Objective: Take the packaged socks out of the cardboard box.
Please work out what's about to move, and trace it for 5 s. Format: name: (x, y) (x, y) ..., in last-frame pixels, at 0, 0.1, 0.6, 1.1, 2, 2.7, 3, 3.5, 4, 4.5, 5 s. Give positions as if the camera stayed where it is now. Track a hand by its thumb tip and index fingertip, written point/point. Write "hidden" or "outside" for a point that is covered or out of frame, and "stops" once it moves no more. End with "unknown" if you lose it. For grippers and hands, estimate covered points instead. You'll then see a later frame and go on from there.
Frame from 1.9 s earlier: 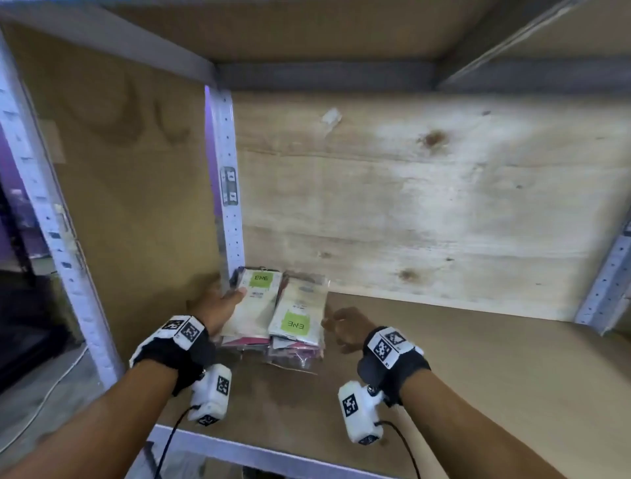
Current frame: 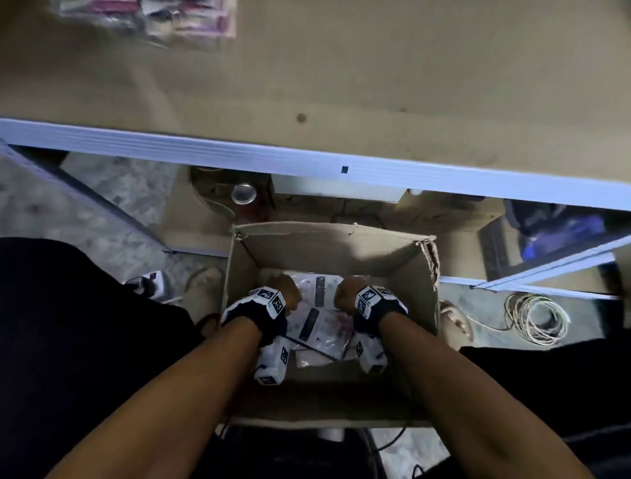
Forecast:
pink and white sock packet: hidden hidden hidden (322, 333) (322, 333) (322, 333) (336, 337) (339, 340) (341, 354) (347, 380) (329, 331)
pink packet of black stockings: (320, 329) (320, 329) (314, 326) (316, 298) (317, 299) (330, 277) (330, 273) (334, 280) (336, 297) (350, 314) (461, 268)
left hand: (295, 297)/(295, 300) (294, 297)/(293, 299) (294, 294)/(292, 298) (292, 297)/(290, 300) (295, 313)/(290, 312) (296, 314)/(300, 299) (310, 320)/(312, 321) (319, 321)/(323, 321) (328, 317)/(328, 314) (323, 297)/(336, 304) (305, 212)/(310, 225)

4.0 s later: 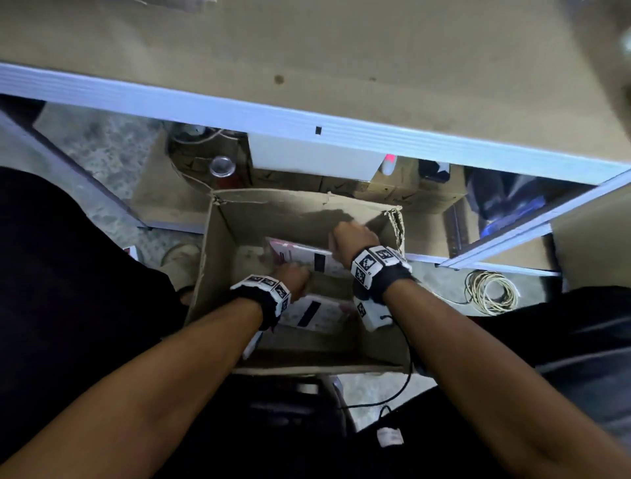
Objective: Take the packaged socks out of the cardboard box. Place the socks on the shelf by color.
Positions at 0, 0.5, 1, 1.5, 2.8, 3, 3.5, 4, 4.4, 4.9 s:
pink and white sock packet: (314, 313) (316, 315) (296, 236) outside outside outside outside outside stops
pink packet of black stockings: (309, 257) (318, 251) (393, 156) outside outside outside outside outside outside outside
left hand: (303, 285)/(302, 283) (296, 251)/(308, 259) (277, 141)/(282, 153) outside outside outside outside outside outside outside
right hand: (338, 243)/(333, 244) (353, 222)/(344, 219) (458, 128)/(461, 115) (487, 22)/(498, 14) outside outside outside outside outside outside

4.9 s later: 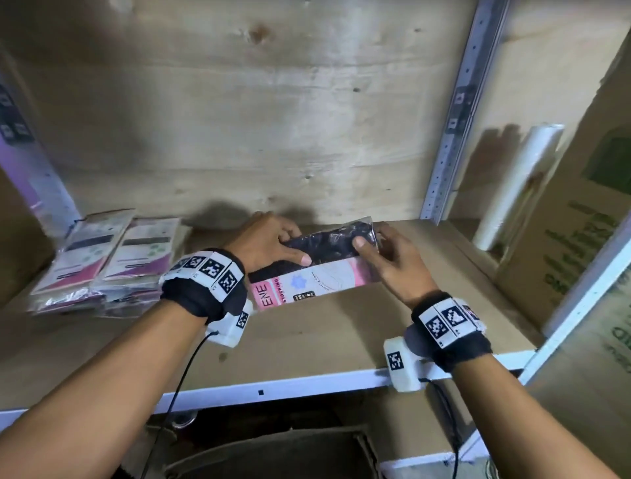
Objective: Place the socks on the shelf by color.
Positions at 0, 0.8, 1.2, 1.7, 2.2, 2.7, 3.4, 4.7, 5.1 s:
pink packet of black stockings: (313, 264) (308, 268) (303, 262) (317, 267) (337, 264) (391, 255) (404, 253) stops
purple packet of beige stockings: (141, 250) (141, 250) (141, 250) (141, 250) (141, 250) (141, 250) (141, 250) (152, 250) (201, 249)
left hand: (310, 263)/(300, 251) (232, 225)/(250, 236) (303, 282)/(300, 271) (311, 288)/(301, 275) (330, 289)/(325, 280) (389, 275)/(385, 270) (390, 263)/(376, 257) (88, 250)/(88, 251) (157, 272)/(182, 235)
right hand: (358, 239)/(357, 240) (357, 270)/(356, 258) (329, 276)/(343, 264) (340, 281)/(351, 285) (363, 277)/(366, 276) (416, 265)/(416, 268) (431, 258)/(433, 256) (143, 268)/(167, 270) (223, 241)/(224, 234)

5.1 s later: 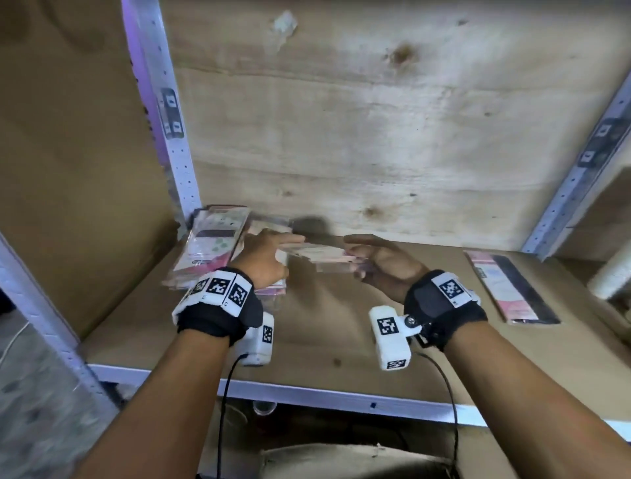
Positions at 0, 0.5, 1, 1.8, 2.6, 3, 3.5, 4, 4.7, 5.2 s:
purple packet of beige stockings: (317, 254) (397, 278) (419, 328) (415, 337) (418, 330) (433, 322) (440, 303) (434, 312) (449, 286) (459, 284)
left hand: (283, 270)/(305, 239) (399, 278)/(400, 274) (387, 257)/(378, 251) (372, 259)/(368, 282) (379, 252)/(373, 274) (359, 242)/(366, 268) (422, 330)/(415, 325) (421, 328)/(394, 310) (431, 300)/(433, 295) (446, 301)/(437, 291)
right hand: (348, 251)/(344, 244) (426, 270)/(423, 281) (433, 308)/(424, 307) (428, 326)/(422, 308) (434, 322)/(426, 309) (445, 308)/(446, 302) (444, 305)/(444, 300) (455, 325)/(463, 321) (466, 292)/(463, 290) (473, 290)/(470, 288)

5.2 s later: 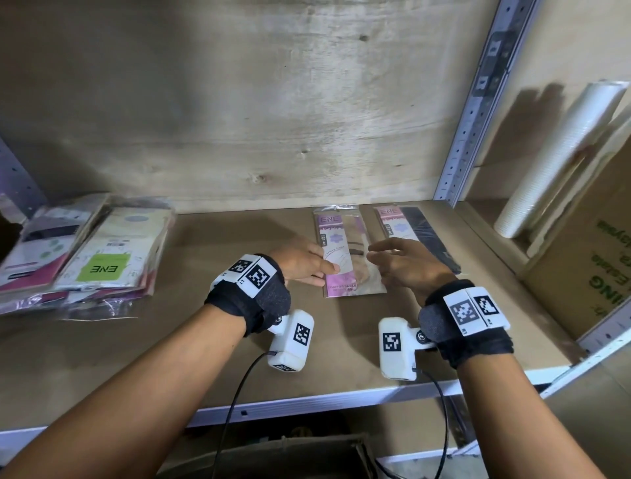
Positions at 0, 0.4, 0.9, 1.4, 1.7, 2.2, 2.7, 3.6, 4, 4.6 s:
green and grey foot sock packet: (118, 247) (118, 247) (118, 247) (114, 243) (134, 243) (212, 229) (253, 252) (257, 293) (237, 292) (244, 256)
purple packet of beige stockings: (348, 251) (331, 242) stops
left hand: (338, 271)/(335, 260) (318, 254)/(307, 245) (177, 229)/(180, 242) (49, 223)/(62, 230) (56, 244)/(66, 243) (164, 241)/(162, 235) (219, 228)/(220, 236) (204, 226)/(192, 266) (185, 224)/(196, 243) (239, 269)/(246, 276)
right hand: (366, 255)/(367, 251) (369, 253)/(372, 246) (318, 259)/(313, 259) (116, 245)/(136, 256) (129, 267)/(154, 257) (235, 210)/(227, 221) (276, 244)/(289, 256) (282, 273)/(279, 263) (282, 285)/(280, 276) (284, 269)/(290, 261)

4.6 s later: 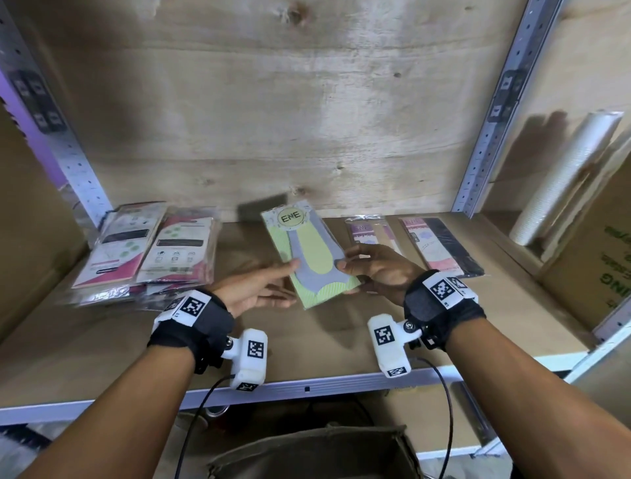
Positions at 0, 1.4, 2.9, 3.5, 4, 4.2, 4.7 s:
pink packet of black stockings: (178, 247) (178, 247) (185, 241) (230, 245) (262, 257) (281, 262) (294, 288)
left hand: (301, 265)/(299, 273) (312, 281)/(293, 277) (150, 242)/(151, 245) (191, 227)/(193, 236) (245, 240)/(244, 236) (262, 242)/(262, 239) (233, 233)/(235, 238)
right hand: (337, 265)/(340, 259) (334, 274)/(339, 265) (179, 251)/(212, 260) (252, 253)/(260, 247) (279, 270)/(287, 253) (310, 268)/(316, 255) (329, 287)/(317, 271)

